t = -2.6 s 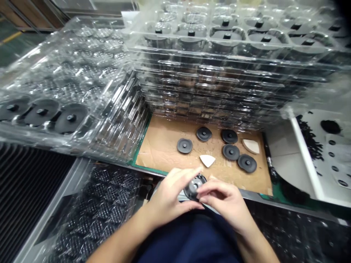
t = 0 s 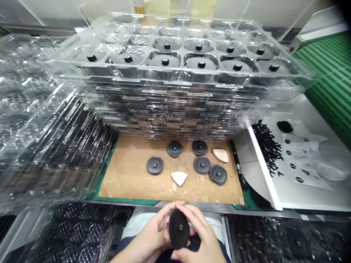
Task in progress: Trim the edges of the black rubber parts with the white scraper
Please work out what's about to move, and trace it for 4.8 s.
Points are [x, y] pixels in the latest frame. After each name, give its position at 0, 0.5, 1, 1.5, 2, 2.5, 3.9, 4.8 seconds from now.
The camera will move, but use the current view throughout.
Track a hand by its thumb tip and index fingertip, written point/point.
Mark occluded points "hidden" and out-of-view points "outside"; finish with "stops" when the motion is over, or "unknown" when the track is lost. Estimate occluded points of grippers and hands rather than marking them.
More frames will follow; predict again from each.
black rubber disc: [179, 229] [134, 190] [131, 192] [138, 192] [143, 211] [141, 245] [131, 223] [140, 209]
white triangular scraper: [179, 178] [174, 174] [160, 183] [118, 201] [153, 211] hidden [139, 217] hidden
left hand: [175, 238]/[183, 203] [121, 196]/[134, 178] [119, 198]/[135, 176] [135, 208]/[143, 184] [145, 221]/[148, 189] [145, 229]/[158, 213] [113, 239]/[146, 194] [132, 230]/[148, 197]
right hand: [170, 262]/[175, 206] [176, 177]/[172, 171] [155, 186]/[154, 180] [126, 211]/[113, 206] [157, 216]/[145, 214] [139, 219]/[123, 220] [146, 225]/[134, 213] [132, 243]/[117, 228]

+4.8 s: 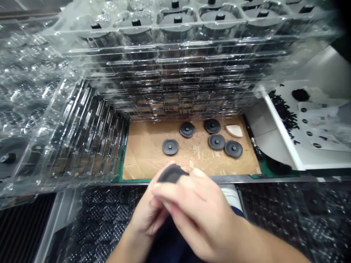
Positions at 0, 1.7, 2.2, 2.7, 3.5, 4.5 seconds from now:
black rubber disc: [173, 176] hidden [157, 176] [162, 177] [170, 180] [190, 184]
white triangular scraper: hidden [144, 187] [189, 159] [192, 162] [196, 166] [197, 151]
right hand: [178, 197]/[160, 189] [170, 175]/[154, 182] [185, 164]/[178, 157] [149, 191]/[137, 185] [198, 162]/[193, 161] [200, 186]/[193, 179]

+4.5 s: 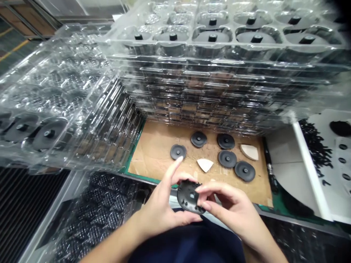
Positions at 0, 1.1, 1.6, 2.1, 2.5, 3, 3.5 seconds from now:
black rubber disc: hidden hidden hidden hidden hidden [240, 212] [175, 170]
left hand: [194, 217]/[180, 158] [104, 186]/[99, 184] [144, 185]/[153, 184] [156, 159]/[159, 160] [162, 159]/[165, 161] [246, 231]/[284, 235] [164, 170]/[175, 158]
right hand: [200, 202]/[195, 193] [165, 196]/[160, 193] [173, 190]/[165, 183] unknown

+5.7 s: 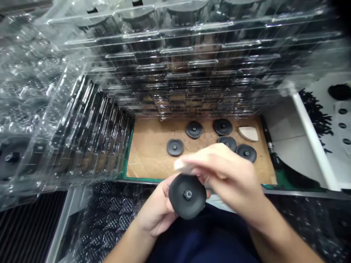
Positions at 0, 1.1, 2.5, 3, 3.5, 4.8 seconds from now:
black rubber disc: [188, 195] [159, 197] [182, 210] [173, 193] [165, 189] hidden
white triangular scraper: [184, 167] [151, 188] [190, 199] [195, 211] [166, 216] [122, 220]
left hand: [187, 205]/[194, 175] [161, 197]/[171, 168] [175, 218]/[196, 185] [161, 217]/[174, 169] [172, 203]/[172, 166] [155, 213]/[180, 183]
right hand: [198, 170]/[179, 170] [156, 195]/[145, 186] [201, 192]/[176, 198] [203, 203]/[191, 198] [164, 207]/[152, 204] [155, 240]/[132, 231]

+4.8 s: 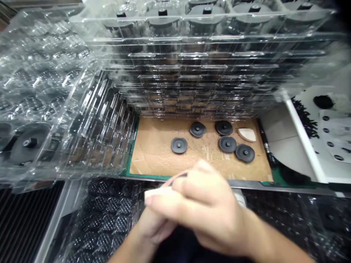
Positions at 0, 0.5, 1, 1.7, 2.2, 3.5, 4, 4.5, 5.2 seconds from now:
black rubber disc: hidden hidden [176, 178] [176, 177] [179, 174] hidden [189, 208] [188, 195] [183, 174]
white triangular scraper: [154, 194] [184, 182] [196, 177] [204, 179] [213, 180] [181, 193] [200, 170] [193, 173] [179, 181]
right hand: [185, 209]/[159, 207] [191, 189]/[171, 193] [198, 173]/[193, 172] [181, 193]/[165, 188] [213, 177]/[206, 171] [190, 196]/[171, 209] [205, 169]/[194, 167] [199, 180]/[176, 183] [195, 183]/[180, 170]

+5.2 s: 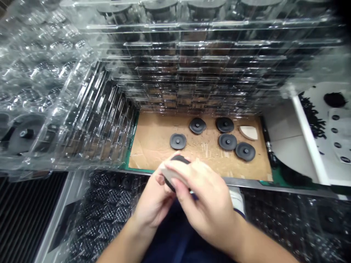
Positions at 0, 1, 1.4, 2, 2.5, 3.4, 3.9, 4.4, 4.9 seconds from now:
black rubber disc: [178, 169] [174, 189] [177, 196] [173, 167] [166, 161] [166, 175] [173, 169] [178, 176] [182, 198]
white triangular scraper: [172, 176] [203, 176] [171, 184] [188, 173] [201, 163] [196, 156] [163, 183] [194, 178] hidden
left hand: [182, 181]/[177, 155] [168, 198]/[181, 167] [171, 198]/[187, 169] [169, 174]/[172, 153] [158, 169]/[164, 146] [154, 183]/[169, 159] [172, 181]/[178, 159] [173, 193]/[178, 158] [179, 182]/[192, 172]
right hand: [188, 179]/[174, 165] [203, 171]/[196, 167] [193, 189]/[173, 181] [194, 177]/[182, 166] [207, 164]/[201, 159] [198, 156]/[193, 152] [176, 183]/[161, 176] [198, 180]/[183, 173] [186, 176]/[168, 182]

